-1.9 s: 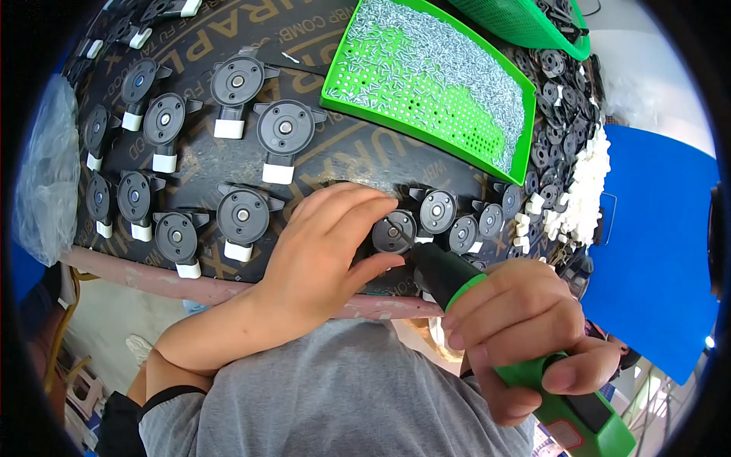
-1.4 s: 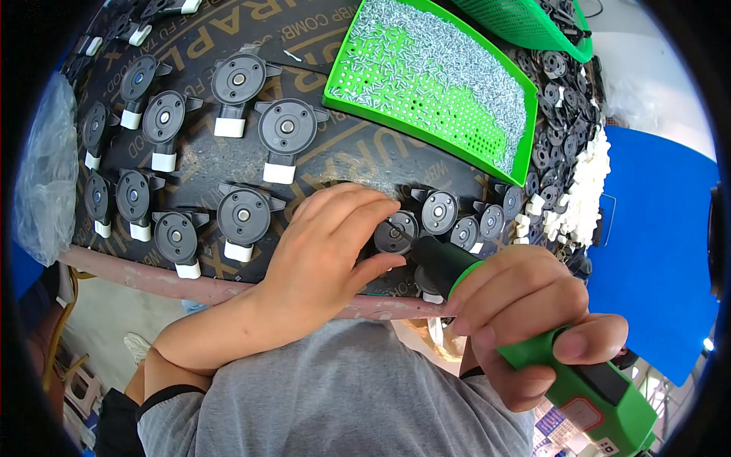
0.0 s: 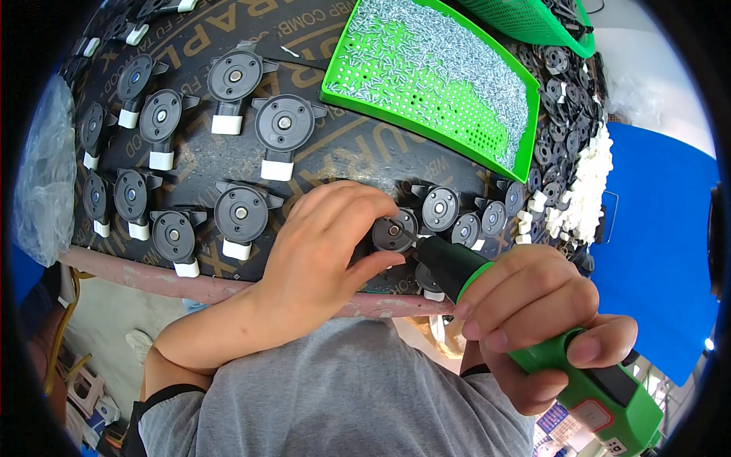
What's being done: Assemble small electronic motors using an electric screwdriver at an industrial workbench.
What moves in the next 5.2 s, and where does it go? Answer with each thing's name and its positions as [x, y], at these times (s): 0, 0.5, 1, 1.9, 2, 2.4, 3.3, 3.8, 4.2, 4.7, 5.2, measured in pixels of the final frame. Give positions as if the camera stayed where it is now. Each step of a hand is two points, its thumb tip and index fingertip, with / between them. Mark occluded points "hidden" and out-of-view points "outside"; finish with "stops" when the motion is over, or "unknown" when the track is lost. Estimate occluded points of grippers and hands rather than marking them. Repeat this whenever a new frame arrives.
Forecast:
green electric screwdriver: [546, 346] [544, 356] [627, 266] [609, 342] [569, 368] [557, 379] [639, 216] [627, 185] [607, 343] [559, 364] [627, 310]
round black motor with white tab: [394, 230] [392, 228] [400, 226] [404, 217] [402, 215] [401, 215] [434, 212] stops
round black motor with white tab: [241, 213] [241, 213] [241, 213] [241, 213] [241, 213] [241, 213] [250, 211] [365, 229] [378, 226] [377, 227] [386, 234]
left hand: [387, 258]/[389, 212] [388, 258]/[395, 205] [395, 261]/[393, 202] [391, 247]/[401, 182] [391, 243]/[402, 181] [393, 242]/[404, 184] [245, 243]/[252, 182] [361, 260]/[363, 204] [379, 253]/[380, 200] [378, 253]/[385, 201] [387, 267]/[394, 207]
right hand: [534, 405]/[591, 353] [507, 409]/[561, 349] [653, 258]/[664, 222] [629, 382]/[663, 333] [573, 417]/[626, 370] [513, 405]/[577, 361] [649, 180]/[660, 155] [602, 130]/[622, 117] [626, 393]/[670, 340] [495, 407]/[568, 350] [640, 325]/[670, 288]

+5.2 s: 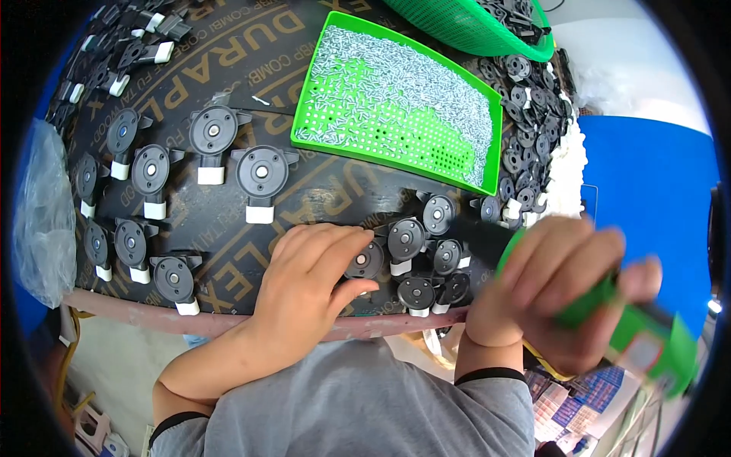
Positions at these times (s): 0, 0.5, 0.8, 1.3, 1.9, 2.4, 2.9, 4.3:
green electric screwdriver: [583, 299] [574, 186] [579, 294] [480, 348] [528, 341] [573, 181] [531, 353] [505, 361]
left hand: [368, 288]/[367, 234] [368, 288]/[357, 229] [364, 287]/[361, 231] [353, 284]/[365, 232] [365, 284]/[362, 231] [368, 286]/[359, 221] [365, 280]/[364, 222] [360, 284]/[358, 269]
right hand: [600, 311]/[626, 273] [561, 139]/[573, 126] [629, 336]/[648, 276] [463, 416]/[516, 351] [551, 397]/[593, 350] [573, 146]/[580, 120] [577, 396]/[604, 354] [522, 428]/[556, 401]

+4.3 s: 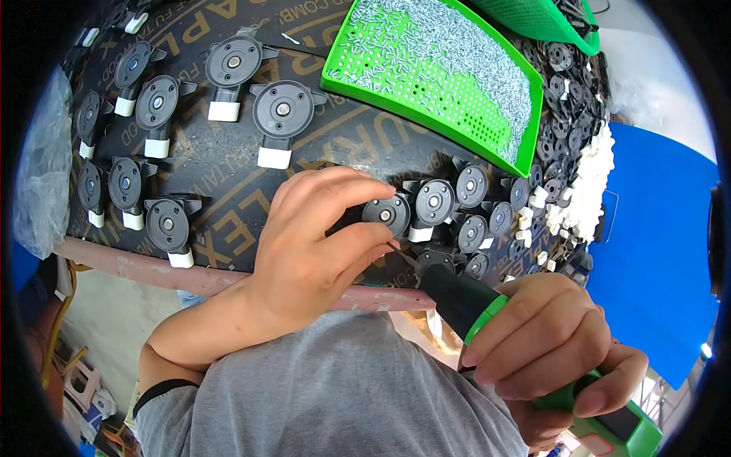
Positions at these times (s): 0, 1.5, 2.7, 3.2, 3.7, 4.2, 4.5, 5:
green electric screwdriver: [543, 366] [635, 194] [600, 371] [582, 355] [648, 287] [624, 189] [638, 221] [552, 361]
round black motor with white tab: [386, 215] [403, 234] stops
round black motor with white tab: [283, 110] [321, 165] [368, 203] stops
left hand: [378, 253]/[379, 235] [319, 222]/[316, 148] [368, 233]/[374, 173] [371, 233]/[377, 176] [367, 242]/[369, 173] [364, 243]/[366, 174] [364, 239]/[365, 175] [360, 236]/[375, 173]
right hand: [545, 441]/[593, 418] [626, 146]/[637, 128] [603, 422]/[669, 367] [540, 370]/[594, 295] [676, 284]/[692, 229] [613, 125]/[631, 120] [654, 205]/[665, 164] [534, 421]/[625, 325]

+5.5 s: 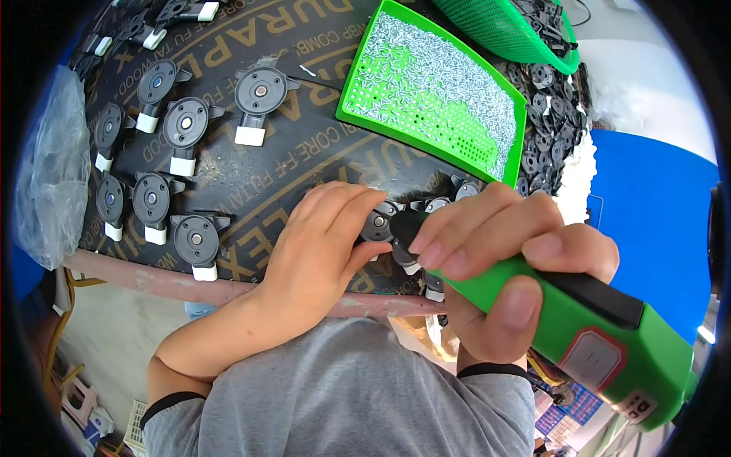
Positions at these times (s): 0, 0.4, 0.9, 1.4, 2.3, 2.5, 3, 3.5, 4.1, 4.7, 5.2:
green electric screwdriver: [548, 311] [618, 218] [603, 215] [530, 345] [533, 342] [536, 349] [527, 346] [521, 335] [610, 290] [599, 191] [604, 205]
round black motor with white tab: [195, 239] [195, 239] [195, 239] [195, 239] [195, 239] [195, 239] [195, 239] [195, 239] [233, 225] [267, 213] [341, 229]
left hand: [378, 249]/[380, 196] [380, 251]/[379, 184] [376, 250]/[375, 183] [378, 245]/[382, 190] [375, 253]/[379, 230] [375, 252]/[377, 233] [379, 248]/[385, 194] [375, 243]/[379, 190] [226, 273]/[218, 213] [250, 239]/[266, 203] [332, 260]/[340, 211]
right hand: [477, 334]/[534, 259] [627, 192]/[632, 163] [615, 186]/[623, 161] [508, 403]/[564, 342] [533, 405]/[583, 346] [540, 406]/[590, 348] [516, 409]/[571, 345] [492, 376]/[538, 314] [616, 290]/[642, 231] [572, 134]/[599, 140] [598, 157]/[622, 160]

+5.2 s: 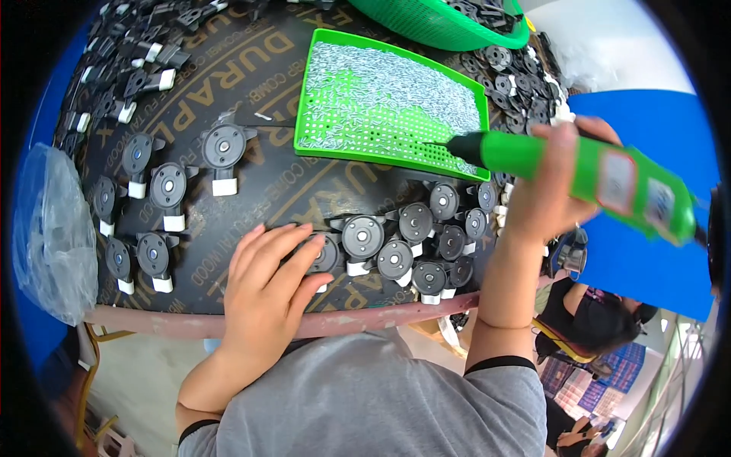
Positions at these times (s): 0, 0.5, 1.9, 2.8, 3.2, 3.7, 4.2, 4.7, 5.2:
green electric screwdriver: [577, 171] [465, 341] [571, 169] [554, 302] [448, 333] [429, 331] [438, 306] [609, 205] [566, 148]
round black motor with white tab: [320, 252] [331, 252] [326, 255] [331, 251] [336, 249] [333, 249] [335, 250] [333, 254] [328, 254]
left hand: [322, 282]/[317, 236] [333, 277]/[327, 228] [335, 283]/[319, 229] [340, 278]/[328, 221] [341, 276]/[328, 224] [340, 276]/[326, 223] [335, 276]/[329, 223] [341, 280]/[323, 230] [341, 280]/[321, 229]
right hand: [558, 123]/[586, 119] [446, 391]/[523, 294] [546, 117]/[574, 116] [598, 327]/[635, 250] [433, 366]/[504, 264] [411, 361]/[483, 263] [382, 302]/[455, 218] [621, 162]/[635, 140] [548, 99]/[572, 93]

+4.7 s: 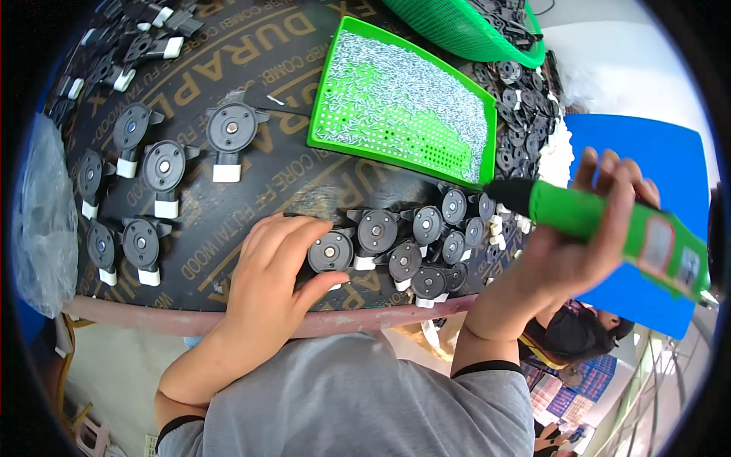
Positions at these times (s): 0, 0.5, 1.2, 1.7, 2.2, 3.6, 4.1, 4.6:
green electric screwdriver: [605, 226] [569, 169] [566, 168] [568, 168] [568, 161] [473, 365] [462, 358] [592, 204]
left hand: [336, 280]/[321, 228] [336, 279]/[319, 227] [336, 280]/[318, 226] [337, 278]/[320, 225] [336, 278]/[321, 224] [336, 276]/[325, 225] [332, 273]/[320, 223] [253, 194]/[231, 117]
right hand: [622, 190]/[635, 171] [559, 122]/[580, 118] [555, 122]/[574, 121] [559, 121]/[580, 124] [544, 117]/[552, 115] [473, 424]/[517, 346] [438, 407]/[486, 328] [605, 165]/[612, 151]

